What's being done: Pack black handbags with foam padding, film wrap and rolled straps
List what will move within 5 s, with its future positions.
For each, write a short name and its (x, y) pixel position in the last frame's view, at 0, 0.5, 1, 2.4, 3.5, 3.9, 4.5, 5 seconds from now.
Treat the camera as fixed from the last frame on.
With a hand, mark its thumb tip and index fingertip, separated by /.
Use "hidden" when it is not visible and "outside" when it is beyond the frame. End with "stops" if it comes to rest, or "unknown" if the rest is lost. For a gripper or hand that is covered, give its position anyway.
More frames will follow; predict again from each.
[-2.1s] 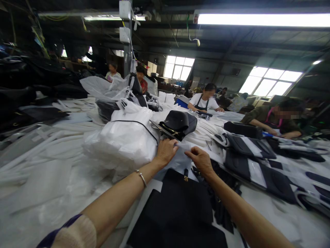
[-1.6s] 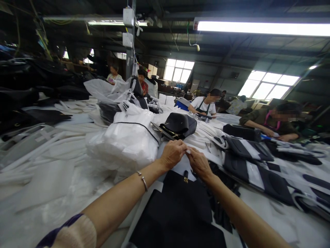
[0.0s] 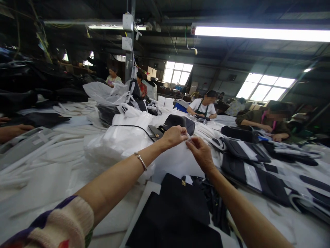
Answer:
black handbag with gold clasp: (176, 215) (176, 215) (176, 215) (176, 215) outside outside outside outside
translucent white wrapping sheet: (176, 160) (185, 142) outside outside outside outside outside outside
left hand: (187, 137)/(187, 137) (169, 111)/(167, 114) (156, 137)/(152, 142) outside/(184, 223) outside/(181, 232) outside/(179, 234) outside outside
right hand: (186, 143)/(187, 143) (209, 148)/(208, 150) outside outside/(165, 231) (188, 178)/(190, 175) (184, 243)/(177, 229) outside outside

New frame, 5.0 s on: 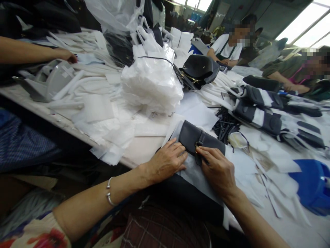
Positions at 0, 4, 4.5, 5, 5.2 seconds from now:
black handbag with gold clasp: (197, 165) hidden hidden (197, 156) (197, 156)
white foam tube: hidden hidden hidden outside (122, 189)
left hand: (185, 166)/(189, 156) (10, 225)/(8, 221) (29, 209)/(29, 208) outside (49, 193)/(90, 161)

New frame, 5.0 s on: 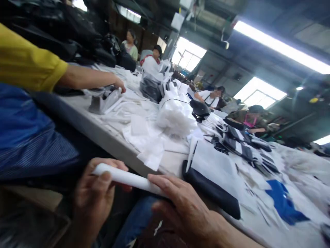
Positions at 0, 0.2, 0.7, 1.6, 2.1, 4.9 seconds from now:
black handbag with gold clasp: (212, 180) (212, 180) (212, 180) (212, 180) (203, 170) hidden
translucent white wrapping sheet: (214, 167) (214, 167) (210, 169) (208, 164) stops
white foam tube: (131, 180) (208, 163) (220, 134) (206, 146) (210, 152) hidden
left hand: (109, 173)/(110, 172) (200, 153)/(195, 148) (218, 167)/(217, 155) (215, 155)/(214, 151) (210, 157)/(210, 154) unknown
right hand: (150, 212)/(145, 180) (220, 180)/(212, 169) (229, 141)/(225, 137) (213, 151)/(209, 151) (209, 141)/(207, 143) unknown

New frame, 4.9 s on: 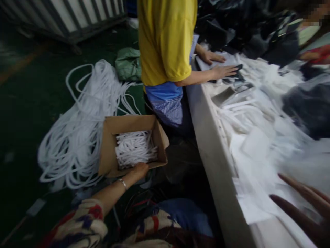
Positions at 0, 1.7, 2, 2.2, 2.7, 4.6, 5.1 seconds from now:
bunch of white foam tubes: hidden hidden hidden hidden (298, 228) (270, 137) (270, 137)

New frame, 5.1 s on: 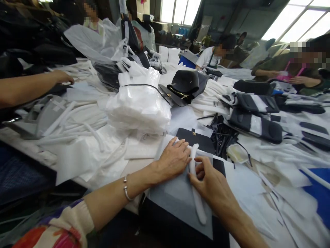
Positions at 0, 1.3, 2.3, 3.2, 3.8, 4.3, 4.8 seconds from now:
black handbag with gold clasp: (187, 187) (187, 187) (187, 187) (187, 187) (187, 187) (198, 174) (199, 172)
translucent white wrapping sheet: (180, 189) (186, 189) (197, 194) (191, 192) (200, 183) (200, 182) (201, 188)
curved white foam tube: (195, 185) (197, 151) hidden hidden hidden hidden hidden
left hand: (192, 159)/(191, 150) (194, 164)/(196, 148) (195, 168)/(196, 142) (195, 159)/(199, 147) (195, 163)/(197, 150) (193, 161)/(198, 153) (195, 162)/(198, 154)

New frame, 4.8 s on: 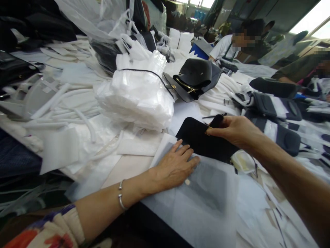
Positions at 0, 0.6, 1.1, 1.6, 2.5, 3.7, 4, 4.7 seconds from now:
black handbag with gold clasp: (196, 179) (181, 212) (178, 211) (182, 212) (174, 216) (173, 208) (169, 223) (168, 226)
translucent white wrapping sheet: (196, 196) (176, 226) stops
left hand: (193, 167)/(198, 159) (182, 159)/(187, 159) (173, 149)/(177, 152) outside/(191, 216) (176, 237)/(184, 198) outside/(176, 208) (169, 182)/(168, 174) (172, 156)/(166, 152)
right hand: (206, 131)/(209, 131) (200, 177)/(199, 175) (200, 192)/(193, 188) (195, 194)/(189, 188) (187, 201)/(188, 194) (185, 202)/(177, 191) (192, 203)/(181, 192) (197, 184)/(197, 173)

